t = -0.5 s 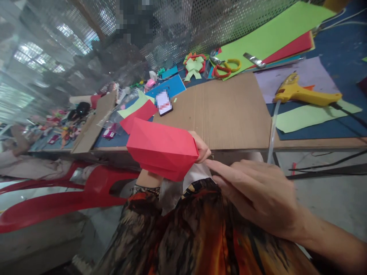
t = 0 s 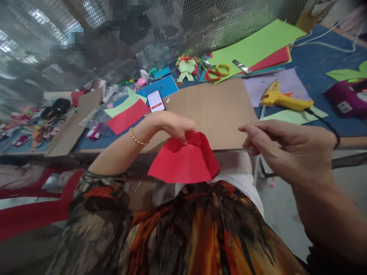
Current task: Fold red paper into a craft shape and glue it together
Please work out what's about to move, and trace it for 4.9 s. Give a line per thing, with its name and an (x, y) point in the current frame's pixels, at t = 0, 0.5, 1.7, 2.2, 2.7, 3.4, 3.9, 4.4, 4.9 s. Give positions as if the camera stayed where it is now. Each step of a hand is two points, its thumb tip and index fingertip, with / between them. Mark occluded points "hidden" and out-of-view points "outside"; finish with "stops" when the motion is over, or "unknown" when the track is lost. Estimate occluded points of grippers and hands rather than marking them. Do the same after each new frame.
creased red paper: (185, 159) (199, 140) (200, 142) (207, 140) (204, 145) (201, 147) (200, 148) (201, 151) (199, 151)
left hand: (184, 143)/(183, 144) (194, 122)/(198, 123) (191, 124)/(184, 134) (189, 128)/(184, 136) (185, 128)/(185, 134) (188, 126)/(190, 132) (192, 129)/(187, 136) (192, 130)/(186, 137) (187, 129)/(184, 137)

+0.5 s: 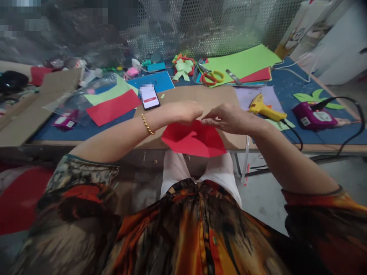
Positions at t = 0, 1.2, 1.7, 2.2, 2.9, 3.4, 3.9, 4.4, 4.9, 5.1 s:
creased red paper: (194, 139) (196, 141) (202, 140) (199, 144) (196, 146) (195, 147) (195, 150) (193, 150) stops
left hand: (191, 121)/(194, 122) (189, 122)/(179, 132) (185, 126)/(180, 134) (182, 126)/(180, 132) (185, 125)/(185, 130) (189, 127)/(182, 134) (188, 128)/(182, 135) (184, 127)/(179, 135) (180, 128)/(178, 137) (177, 131)/(176, 136)

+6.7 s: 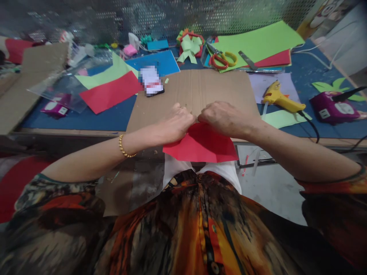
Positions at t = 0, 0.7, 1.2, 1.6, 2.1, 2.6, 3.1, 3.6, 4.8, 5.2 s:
left hand: (184, 124)/(184, 129) (190, 120)/(182, 128) (183, 123)/(179, 130) (182, 124)/(176, 130) (182, 124)/(177, 130) (185, 123)/(180, 131) (190, 121)/(182, 130) (187, 123)/(183, 130) (184, 123)/(183, 130) (184, 124)/(187, 130)
right hand: (207, 118)/(205, 125) (207, 118)/(203, 124) (207, 118)/(205, 124) (208, 118)/(204, 123) (202, 120)/(205, 127) (202, 118)/(202, 126) (198, 120)/(202, 124) (197, 120)/(201, 125) unknown

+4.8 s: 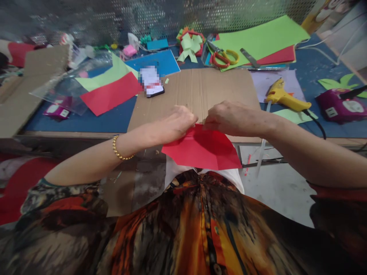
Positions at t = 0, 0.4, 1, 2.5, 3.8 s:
left hand: (185, 124)/(184, 131) (185, 125)/(188, 131) (192, 128)/(191, 133) (193, 128)/(192, 136) (181, 128)/(181, 134)

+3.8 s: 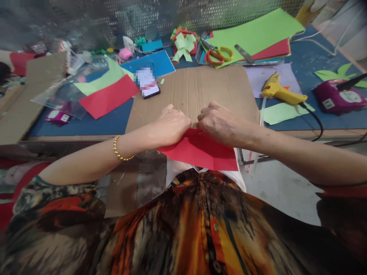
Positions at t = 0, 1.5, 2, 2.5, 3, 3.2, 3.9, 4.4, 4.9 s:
creased red paper: (200, 149) (198, 132) stops
left hand: (178, 128)/(178, 134) (185, 116)/(183, 122) stops
right hand: (203, 126)/(204, 133) (215, 88)/(220, 94) (212, 110)/(210, 107) (207, 109)/(199, 106) (203, 106)/(203, 113) (203, 107)/(205, 114) (207, 110)/(207, 116) (196, 106)/(197, 114) (206, 107)/(203, 106)

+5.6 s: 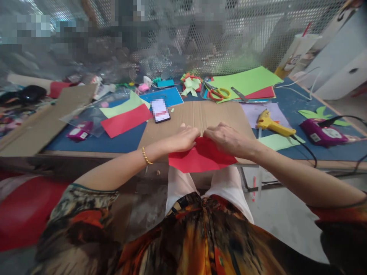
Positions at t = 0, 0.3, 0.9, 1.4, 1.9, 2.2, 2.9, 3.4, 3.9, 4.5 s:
creased red paper: (201, 156) (200, 153) (198, 155) (197, 157) stops
left hand: (193, 140)/(195, 143) (192, 141)/(195, 144) (190, 140)/(195, 144) (192, 143)/(194, 144) (191, 142)/(193, 144) (192, 141)/(194, 144) (191, 142)/(194, 144) (191, 142)/(194, 145) (184, 144)/(183, 142) (176, 139)/(175, 145)
right hand: (210, 138)/(210, 144) (211, 139)/(211, 144) (211, 137)/(207, 141) (210, 138)/(208, 143) (211, 137)/(209, 143) (210, 137)/(209, 143) (206, 136)/(207, 141) (201, 137)/(205, 139) stops

